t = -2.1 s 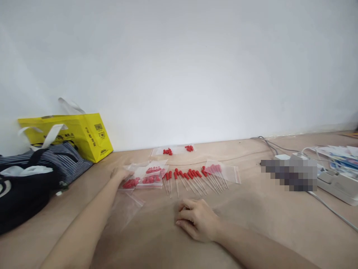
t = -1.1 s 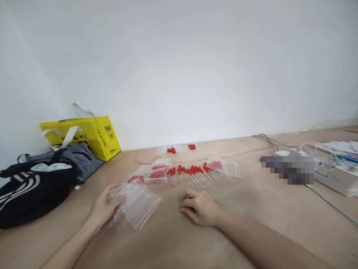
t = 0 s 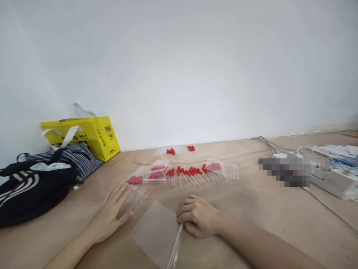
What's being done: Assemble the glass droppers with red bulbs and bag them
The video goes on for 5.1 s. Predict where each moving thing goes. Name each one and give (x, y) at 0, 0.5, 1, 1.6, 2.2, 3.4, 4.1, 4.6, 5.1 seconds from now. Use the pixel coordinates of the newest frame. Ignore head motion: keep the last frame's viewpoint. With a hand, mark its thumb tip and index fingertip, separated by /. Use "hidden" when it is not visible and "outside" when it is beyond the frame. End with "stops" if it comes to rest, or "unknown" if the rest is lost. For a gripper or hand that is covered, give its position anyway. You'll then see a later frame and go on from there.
clear zip bag with red seal line: (158, 232) (178, 216) (179, 216) (177, 217) (182, 219) (183, 213) (181, 214) (178, 216) (178, 216)
glass dropper with red bulb: hidden hidden hidden hidden (177, 179) (186, 203) (176, 215) (171, 213) (171, 213)
glass dropper with red bulb: hidden hidden hidden hidden hidden (167, 178) (167, 178) (169, 177) (178, 177)
left hand: (133, 212)/(135, 186) (188, 236)/(189, 199) (187, 233)/(185, 197) (172, 238)/(175, 202) unknown
right hand: (187, 225)/(177, 228) (197, 209)/(192, 205) (194, 232)/(187, 219) (196, 241)/(183, 210) (177, 177)/(176, 172) (193, 195)/(198, 191) (192, 203)/(192, 210) (169, 178)/(172, 172) (182, 181)/(181, 176)

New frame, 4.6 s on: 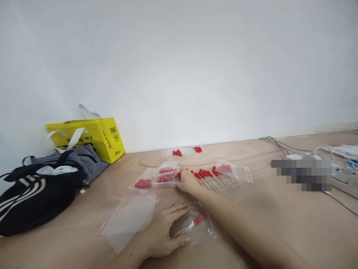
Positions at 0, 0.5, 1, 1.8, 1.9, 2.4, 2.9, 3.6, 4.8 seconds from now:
clear zip bag with red seal line: (196, 226) (196, 226) (196, 226) (197, 218) stops
glass dropper with red bulb: (180, 180) (189, 179) (216, 183) (204, 210) (202, 213) (194, 223) (194, 223) (194, 223) hidden
glass dropper with red bulb: hidden hidden hidden hidden hidden hidden (197, 183) (218, 198) (195, 217)
right hand: (179, 181)/(181, 174) (193, 183)/(191, 179) (213, 179)/(213, 180) (209, 203)/(213, 196) (206, 209)/(210, 206) (204, 183)/(203, 185) (189, 183)/(189, 175) (215, 192)/(221, 186) (206, 207)/(208, 202)

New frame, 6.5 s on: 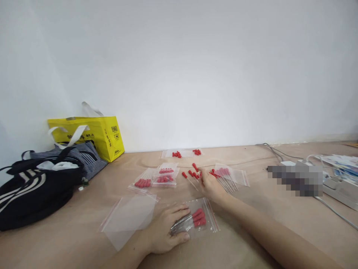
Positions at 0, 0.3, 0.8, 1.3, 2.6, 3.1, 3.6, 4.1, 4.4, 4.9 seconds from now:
glass dropper with red bulb: (199, 174) (219, 190) (214, 198) (200, 210) (189, 212) (190, 212) (190, 212) (190, 212) (190, 212) hidden
glass dropper with red bulb: (190, 181) (190, 181) (190, 181) (190, 181) (190, 181) (190, 181) (185, 181) (218, 178) (223, 194) (225, 194)
left hand: (188, 240)/(192, 212) (188, 239)/(191, 211) (189, 239)/(192, 210) (188, 238)/(191, 209) (188, 238)/(191, 208) (189, 237)/(192, 207) (190, 240)/(194, 209) (188, 238)/(192, 208) (188, 237)/(192, 208) (189, 230)/(191, 204)
right hand: (200, 180)/(197, 171) (216, 192)/(218, 174) (214, 192)/(218, 187) (205, 205)/(209, 207) (205, 212)/(205, 221) (202, 198)/(199, 196) (184, 184)/(181, 184) (215, 175)/(218, 162) (220, 189)/(223, 186) (224, 188)/(225, 188)

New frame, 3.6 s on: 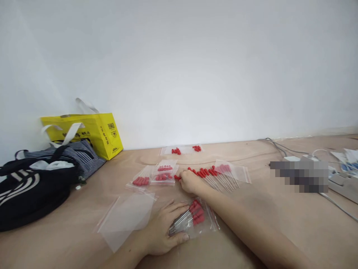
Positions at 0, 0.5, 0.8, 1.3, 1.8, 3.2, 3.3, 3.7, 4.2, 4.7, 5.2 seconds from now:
clear zip bag with red seal line: (194, 219) (194, 219) (194, 215) (192, 213) (192, 211) (190, 212) (190, 213) (191, 214) (191, 216) (193, 219) (192, 202)
glass dropper with red bulb: (181, 180) (216, 178) (222, 198) (224, 198) (210, 214) (196, 229) (195, 230) (192, 229) hidden hidden hidden
left hand: (188, 240)/(192, 208) (186, 239)/(190, 207) (186, 238)/(190, 206) (187, 230)/(189, 202) (187, 230)/(188, 202) (187, 228)/(188, 202) (188, 229)/(189, 202) (188, 230)/(189, 202) (189, 231)/(189, 203) (187, 233)/(196, 208) (182, 213)/(187, 210)
right hand: (182, 182)/(180, 182) (215, 173)/(218, 159) (220, 187)/(222, 183) (224, 187)/(224, 186) (216, 197)/(213, 197) (206, 219)/(207, 226) (206, 222)/(205, 230) (216, 207)/(209, 202) (210, 204)/(202, 205) (209, 201)/(200, 200) (214, 209)/(208, 209)

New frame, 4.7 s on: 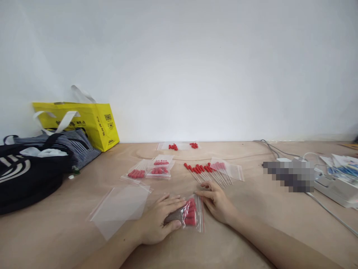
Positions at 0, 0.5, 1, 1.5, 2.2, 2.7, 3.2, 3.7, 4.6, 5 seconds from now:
clear zip bag with red seal line: (186, 212) (187, 196) (185, 184) (186, 181) (185, 182) (185, 182) (185, 182) (184, 184) stops
left hand: (180, 225)/(190, 202) (176, 206)/(181, 203) (182, 203)/(183, 187) (178, 192)/(180, 197) (176, 191)/(180, 191) (173, 192)/(179, 192) (178, 193)/(183, 193) (182, 193)/(186, 195) (180, 194)/(183, 197) (178, 192)/(176, 182)
right hand: (203, 196)/(195, 194) (207, 203)/(201, 203) (200, 191)/(192, 190) (198, 186)/(197, 189) (201, 187)/(198, 192) (199, 190)/(196, 192) (199, 190)/(195, 192) (193, 192)/(190, 193) (201, 190)/(199, 194) (201, 195)/(198, 197)

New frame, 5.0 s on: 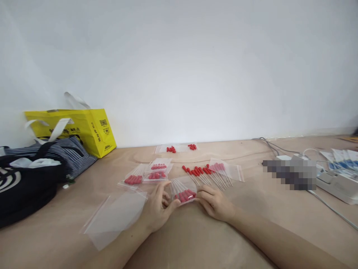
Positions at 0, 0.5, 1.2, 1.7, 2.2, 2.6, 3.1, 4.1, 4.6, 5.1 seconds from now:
clear zip bag with red seal line: (183, 191) (187, 203) (133, 175) stops
clear zip bag with red seal line: (116, 213) (116, 213) (116, 213) (126, 209) (158, 212) (183, 214) (176, 205) (183, 210) (180, 213) (180, 213)
glass dropper with red bulb: hidden hidden hidden hidden hidden hidden (195, 178) (215, 179) stops
glass dropper with red bulb: hidden hidden (190, 174) (190, 174) (190, 174) (190, 174) (189, 172) (179, 184) (185, 182) (194, 177)
left hand: (176, 197)/(174, 187) (186, 207)/(186, 197) (128, 174)/(123, 171) (134, 215)/(132, 201) unknown
right hand: (200, 199)/(197, 202) (204, 219)/(202, 225) (204, 208)/(201, 210) (207, 204)/(205, 207) (209, 190)/(207, 192) (210, 184)/(208, 186) (195, 177)/(195, 174) (212, 178)/(219, 164) stops

